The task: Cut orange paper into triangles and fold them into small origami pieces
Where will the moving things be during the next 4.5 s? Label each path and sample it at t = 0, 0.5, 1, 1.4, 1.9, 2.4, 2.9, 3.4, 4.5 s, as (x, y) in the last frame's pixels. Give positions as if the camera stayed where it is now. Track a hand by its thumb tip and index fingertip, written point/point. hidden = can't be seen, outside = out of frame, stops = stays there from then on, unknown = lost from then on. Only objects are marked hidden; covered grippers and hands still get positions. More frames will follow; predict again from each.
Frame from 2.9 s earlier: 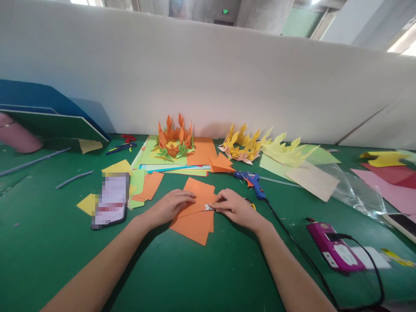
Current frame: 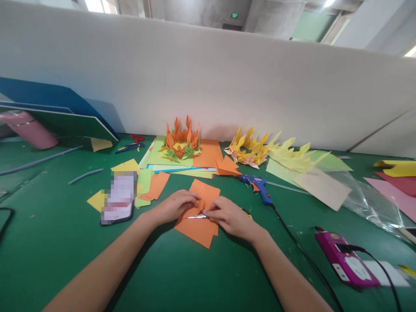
yellow and black utility knife: (220, 215) (216, 216) (214, 218) (214, 217) (212, 219) (211, 219) (219, 223) (234, 204) (241, 208)
folded orange paper triangle: (198, 206) (198, 206) (198, 207) (198, 207) (198, 207) (197, 207) (198, 207) (200, 202) (203, 189)
left hand: (193, 203)/(196, 209) (194, 203)/(197, 209) (194, 203)/(197, 210) (194, 202)/(197, 209) (194, 203)/(198, 209) (193, 202)/(197, 210) (194, 202)/(198, 209) (200, 221)/(205, 207) (162, 183)/(169, 183)
right hand: (209, 216)/(202, 218) (202, 217)/(198, 218) (201, 218)/(196, 219) (199, 218)/(196, 218) (200, 221)/(195, 221) (197, 220)/(194, 220) (214, 223)/(204, 222) (221, 198)/(216, 189) (224, 194)/(210, 192)

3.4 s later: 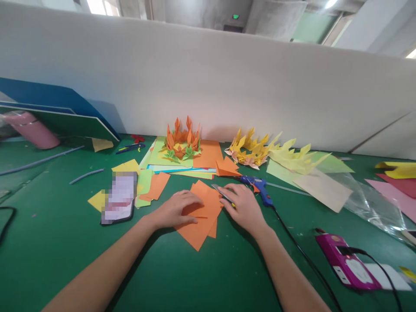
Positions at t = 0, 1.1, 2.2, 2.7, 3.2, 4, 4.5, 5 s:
folded orange paper triangle: (200, 203) (203, 189) (220, 168) stops
orange paper strip: hidden (171, 179) (155, 195) stops
orange paper sheet: (197, 225) (197, 225) (197, 225) (197, 215) (200, 212) (205, 200) (202, 209) (204, 210)
left hand: (199, 221)/(205, 207) (162, 183)/(169, 184) (185, 196)/(184, 182) (197, 211)/(194, 193) (197, 195)/(193, 197) (197, 193)/(192, 198) (201, 200)/(192, 195) (201, 203)/(193, 195)
right hand: (221, 198)/(216, 190) (224, 195)/(210, 193) (206, 211)/(207, 196) (215, 206)/(206, 192) (217, 194)/(221, 190) (207, 210)/(199, 208) (201, 200)/(204, 203) (203, 204)/(199, 206)

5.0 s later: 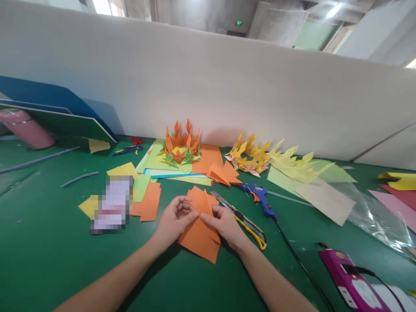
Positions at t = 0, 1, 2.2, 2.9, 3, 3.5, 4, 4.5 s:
orange paper sheet: (201, 227) (204, 226) (205, 239) (203, 245) (203, 246) (206, 247) stops
left hand: (198, 214)/(190, 203) (199, 216)/(191, 207) (198, 226)/(208, 226) (191, 237)/(212, 228) (192, 236)/(212, 229) (194, 239)/(215, 228) (194, 238)/(214, 227) (195, 238)/(214, 224)
right hand: (200, 215)/(196, 216) (202, 214)/(199, 213) (206, 208)/(209, 215) (205, 209)/(209, 213) (205, 209)/(210, 213) (207, 209)/(208, 211) (210, 200)/(209, 206) (203, 207)/(207, 213)

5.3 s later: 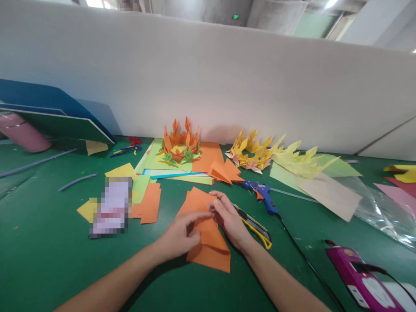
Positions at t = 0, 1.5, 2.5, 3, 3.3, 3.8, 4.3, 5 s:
orange paper sheet: (210, 241) (198, 223) (200, 222) (201, 222) (200, 221) (200, 222) (203, 212) (198, 224)
left hand: (194, 233)/(212, 216) (191, 218)/(199, 205) (194, 222)/(198, 205) (198, 231)/(197, 205) (199, 230)/(195, 208) (196, 211)/(203, 209) (186, 200)/(190, 201) (188, 209)/(195, 215)
right hand: (212, 200)/(209, 196) (209, 222)/(200, 221) (211, 223)/(217, 233) (212, 223)/(227, 236) (209, 221)/(215, 221) (208, 223)/(215, 218) (210, 215)/(211, 203) (206, 237)/(199, 237)

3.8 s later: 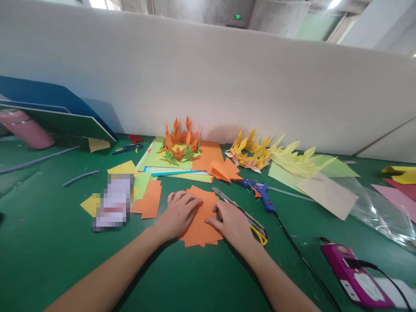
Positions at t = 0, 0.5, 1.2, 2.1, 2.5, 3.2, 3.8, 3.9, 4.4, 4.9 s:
orange paper sheet: (200, 218) (202, 208) (197, 220) (198, 214) stops
left hand: (196, 207)/(203, 206) (186, 196)/(190, 198) (188, 205)/(195, 212) (190, 208)/(192, 215) (193, 211)/(195, 214) (189, 219)/(194, 214) (192, 213)/(201, 216) (196, 218)/(201, 217) (192, 220)/(199, 215) (191, 220)/(197, 216)
right hand: (208, 220)/(214, 215) (209, 211)/(210, 200) (205, 232)/(198, 233) (206, 219)/(206, 216) (206, 218)/(205, 210) (205, 212)/(205, 209) (203, 211)/(208, 207) (202, 211)/(207, 206) (210, 209)/(207, 203) (209, 209)/(206, 207)

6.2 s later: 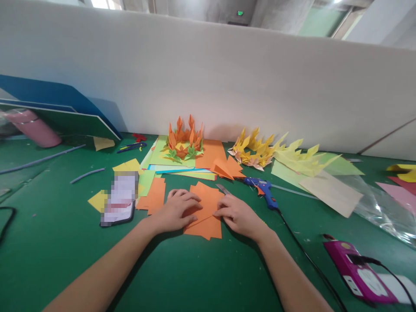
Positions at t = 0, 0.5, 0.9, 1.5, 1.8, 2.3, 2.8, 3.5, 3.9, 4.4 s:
yellow and black utility knife: (244, 211) (244, 211) (244, 211) (244, 211) (244, 211) (242, 206) (236, 205) (240, 209) stops
left hand: (197, 217)/(201, 212) (197, 217)/(201, 212) (194, 212)/(200, 212) (195, 212)/(200, 213) (194, 213)/(201, 212) (201, 225)/(202, 210) (198, 220)/(201, 211) (199, 207)/(202, 214) stops
right hand: (222, 211)/(212, 219) (206, 220)/(203, 226) (194, 230)/(192, 233) (200, 224)/(196, 225) (210, 217)/(207, 224) (235, 205)/(229, 197) (236, 206)/(225, 197) (226, 208)/(217, 206) stops

